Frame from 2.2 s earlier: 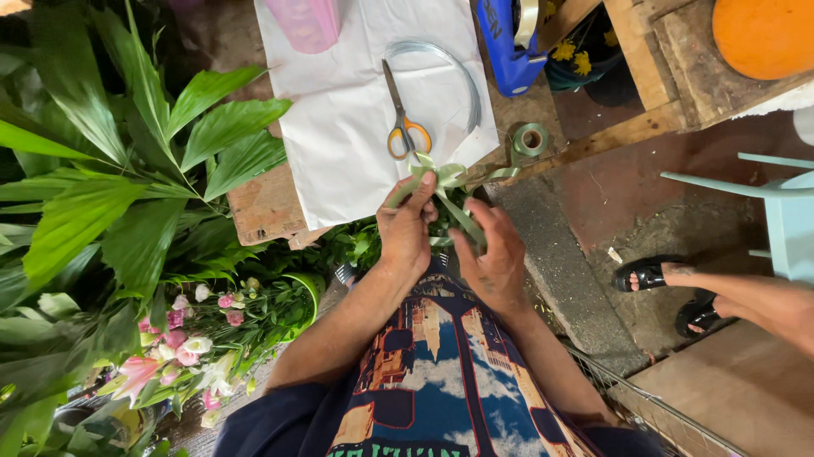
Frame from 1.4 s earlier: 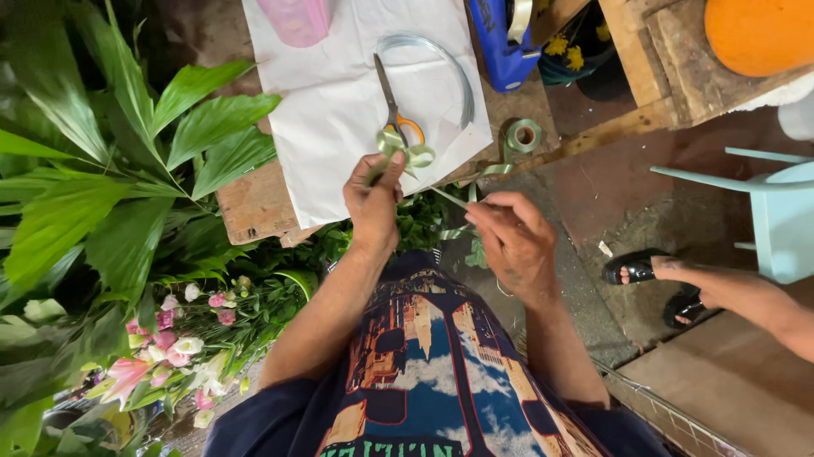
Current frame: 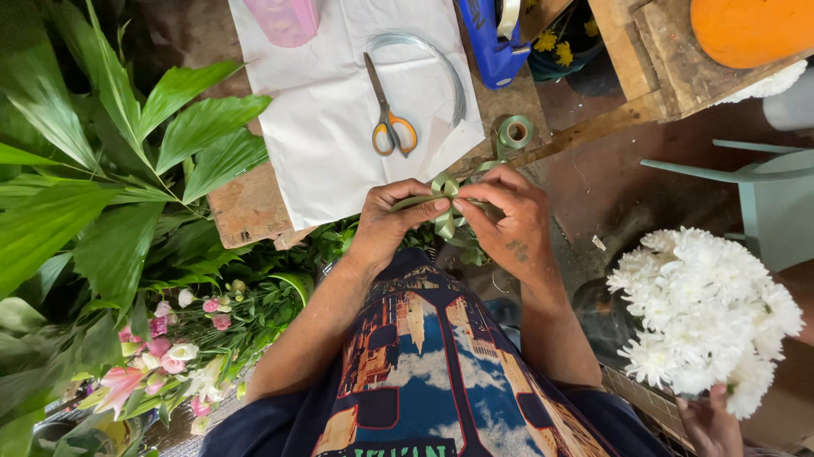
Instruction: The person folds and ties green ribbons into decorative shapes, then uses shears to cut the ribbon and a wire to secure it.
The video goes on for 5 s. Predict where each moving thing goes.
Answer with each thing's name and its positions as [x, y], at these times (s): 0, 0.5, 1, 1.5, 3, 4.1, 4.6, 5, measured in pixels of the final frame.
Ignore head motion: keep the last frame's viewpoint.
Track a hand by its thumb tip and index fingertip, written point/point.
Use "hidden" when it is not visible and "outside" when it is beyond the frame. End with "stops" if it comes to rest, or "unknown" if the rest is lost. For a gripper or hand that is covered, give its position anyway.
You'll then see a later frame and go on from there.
green ribbon bow: [445, 203] [433, 197] [383, 187] [340, 177] [356, 118] [335, 132] [346, 138] [359, 138]
orange and grey scissors: [387, 114] [387, 114] [387, 114] [387, 114] [451, 200] [380, 126] [385, 130] [395, 127]
left hand: [450, 201]/[441, 199] [434, 200]/[427, 198] [384, 187]/[378, 185] [345, 188]/[341, 183] [360, 119]/[349, 113] [333, 137]/[327, 131] [344, 142]/[338, 138] [356, 146]/[348, 143]
right hand: [458, 192]/[457, 193] [442, 195]/[442, 193] [394, 188]/[394, 182] [344, 181]/[352, 180] [458, 223]/[455, 210] [399, 170]/[366, 160] [407, 165]/[380, 172] [409, 161]/[384, 170]

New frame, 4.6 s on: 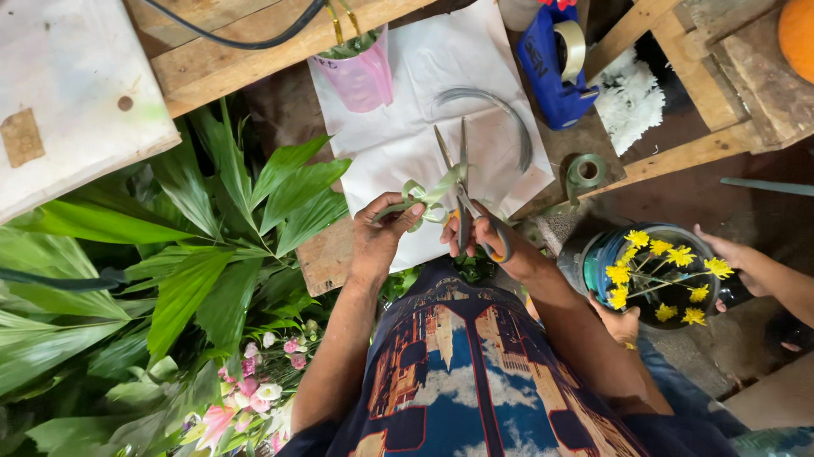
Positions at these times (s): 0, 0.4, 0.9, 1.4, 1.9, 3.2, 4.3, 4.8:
green ribbon bow: [425, 201] [436, 199] [431, 198] [439, 194] [466, 206] [474, 225] [481, 218] [472, 235]
orange and grey scissors: [460, 190] [469, 186] [478, 184] [451, 168] [456, 176] stops
left hand: [424, 205]/[417, 201] [434, 207]/[426, 204] [429, 200]/[421, 200] [438, 198]/[432, 191] [466, 212]/[458, 207] [484, 237]/[476, 229] [488, 235]/[478, 228] [487, 251]/[479, 240]
right hand: [485, 223]/[455, 228] [486, 219]/[460, 226] [479, 196]/[470, 217] [467, 190]/[476, 193] [477, 187]/[484, 193] [486, 234]/[495, 235] [488, 225]/[494, 228] [483, 241]/[491, 245]

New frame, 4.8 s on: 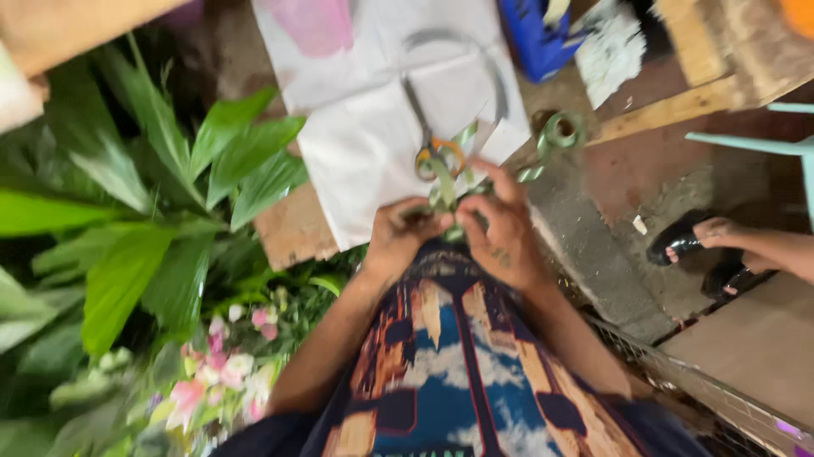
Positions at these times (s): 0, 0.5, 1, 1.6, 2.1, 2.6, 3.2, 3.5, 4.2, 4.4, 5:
green ribbon bow: [445, 203] [446, 213] [429, 218] [432, 190] [388, 131] [422, 130] [466, 147] [471, 152] [462, 168] [465, 174] [480, 193]
thin piece of wire: hidden hidden hidden hidden [494, 197] [469, 208] [472, 206] [473, 205] [472, 210] [481, 221] [505, 229]
left hand: [461, 221]/[452, 208] [450, 219]/[449, 214] [434, 222]/[432, 219] [437, 195]/[430, 192] [399, 143]/[385, 133] [425, 134]/[413, 129] [476, 159]/[465, 151] [478, 165]/[473, 161] [472, 178]/[462, 175] [472, 183]/[463, 177] [481, 203]/[475, 192]
right hand: [457, 209]/[465, 213] [516, 149]/[515, 149] [509, 108]/[510, 121] [541, 155]/[543, 165] [498, 216]/[505, 222] [478, 228]/[487, 242] [502, 222]/[500, 221] [480, 217]/[475, 201] [485, 221]/[472, 208] [497, 239]/[481, 220] [533, 236]/[531, 247]

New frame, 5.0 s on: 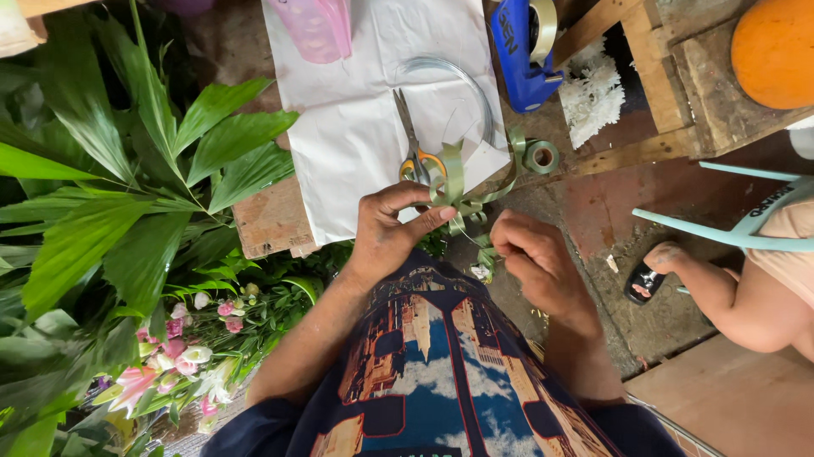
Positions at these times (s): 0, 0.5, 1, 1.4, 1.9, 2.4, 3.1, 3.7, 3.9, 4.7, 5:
green ribbon bow: [453, 201] [465, 237] [457, 250] [458, 242] [477, 223] [450, 209] [482, 217] [468, 221] [472, 231] [477, 245] [530, 238]
thin piece of wire: [473, 239] [485, 244] [491, 233] [495, 224] [500, 214] [506, 211] [515, 208] [556, 195] [562, 207] hidden hidden
left hand: [453, 210]/[448, 199] [461, 246]/[464, 232] [455, 262]/[451, 224] [456, 260]/[462, 222] [478, 236]/[479, 229] [457, 223]/[448, 226] [490, 226]/[482, 214] [483, 228]/[482, 211] [481, 235]/[482, 225] [469, 233]/[480, 239] [493, 232]/[497, 187]
right hand: [500, 251]/[497, 260] [505, 240]/[493, 239] [479, 233]/[472, 239] [482, 220]/[481, 216] [503, 199]/[524, 188] [570, 193]/[594, 166] [501, 227]/[496, 214] [499, 221]/[482, 214] [505, 225]/[492, 219] [486, 223]/[483, 236] [527, 237]/[534, 218]

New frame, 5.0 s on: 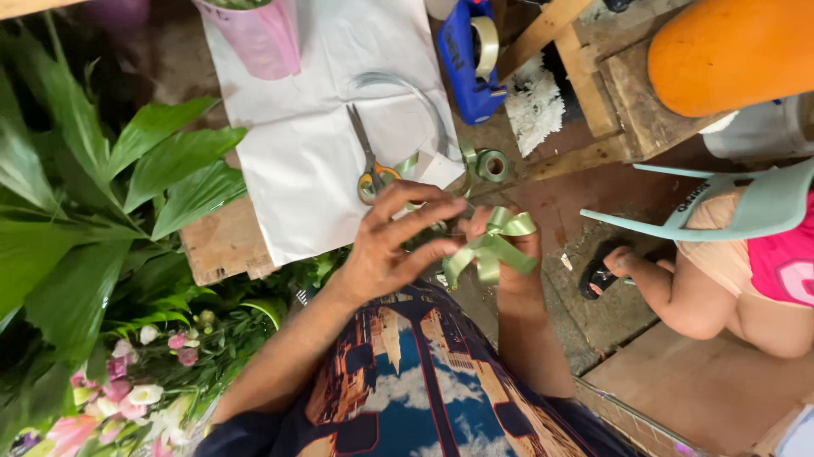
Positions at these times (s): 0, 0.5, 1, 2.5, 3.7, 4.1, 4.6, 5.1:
green ribbon bow: [491, 242] [474, 261] [441, 309] [400, 266] [364, 245] [391, 264] [373, 254] [343, 147]
thin piece of wire: hidden hidden hidden hidden [327, 264] [365, 268] hidden hidden
left hand: [455, 240]/[456, 196] [469, 257]/[471, 237] [441, 288]/[443, 278] [397, 296]/[398, 277] [303, 281]/[284, 288] [288, 235]/[284, 241] [358, 263]/[367, 256] [319, 162]/[324, 164]
right hand: [488, 242]/[493, 223] [459, 257]/[459, 236] [439, 283]/[423, 278] [402, 290]/[391, 280] [368, 261]/[366, 261] [391, 284]/[390, 286] [374, 269]/[371, 266] [441, 272]/[439, 266]

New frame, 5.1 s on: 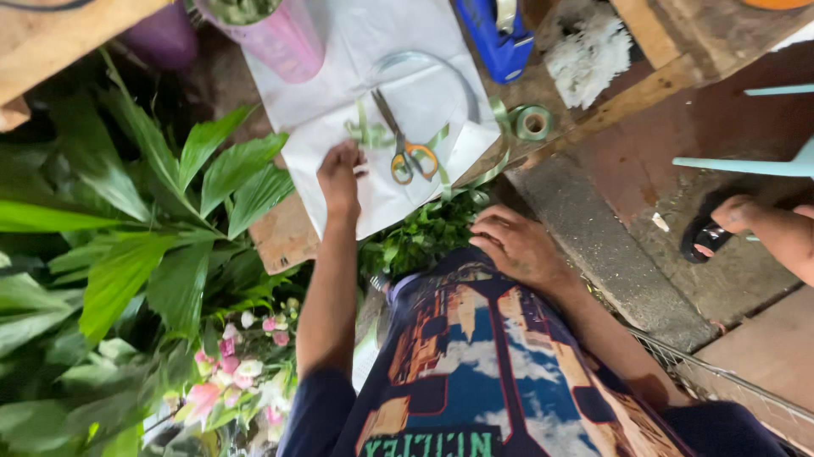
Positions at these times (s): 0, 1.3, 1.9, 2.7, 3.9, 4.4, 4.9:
green ribbon bow: [369, 132] [325, 104] stops
long green ribbon strand: [473, 185] [473, 185] [476, 187] [475, 248] [498, 197] [510, 212] [505, 216]
left hand: [350, 150]/[355, 152] [452, 216]/[456, 189] [426, 185]/[427, 174] [457, 229]/[457, 206] [500, 209]/[509, 202] [477, 198]/[485, 211] [428, 168]/[440, 170]
right hand: [472, 242]/[471, 236] [493, 205]/[498, 197] [434, 219]/[436, 208] [537, 274]/[503, 266] [489, 247]/[487, 236] [493, 229]/[492, 225] [551, 235]/[546, 227]

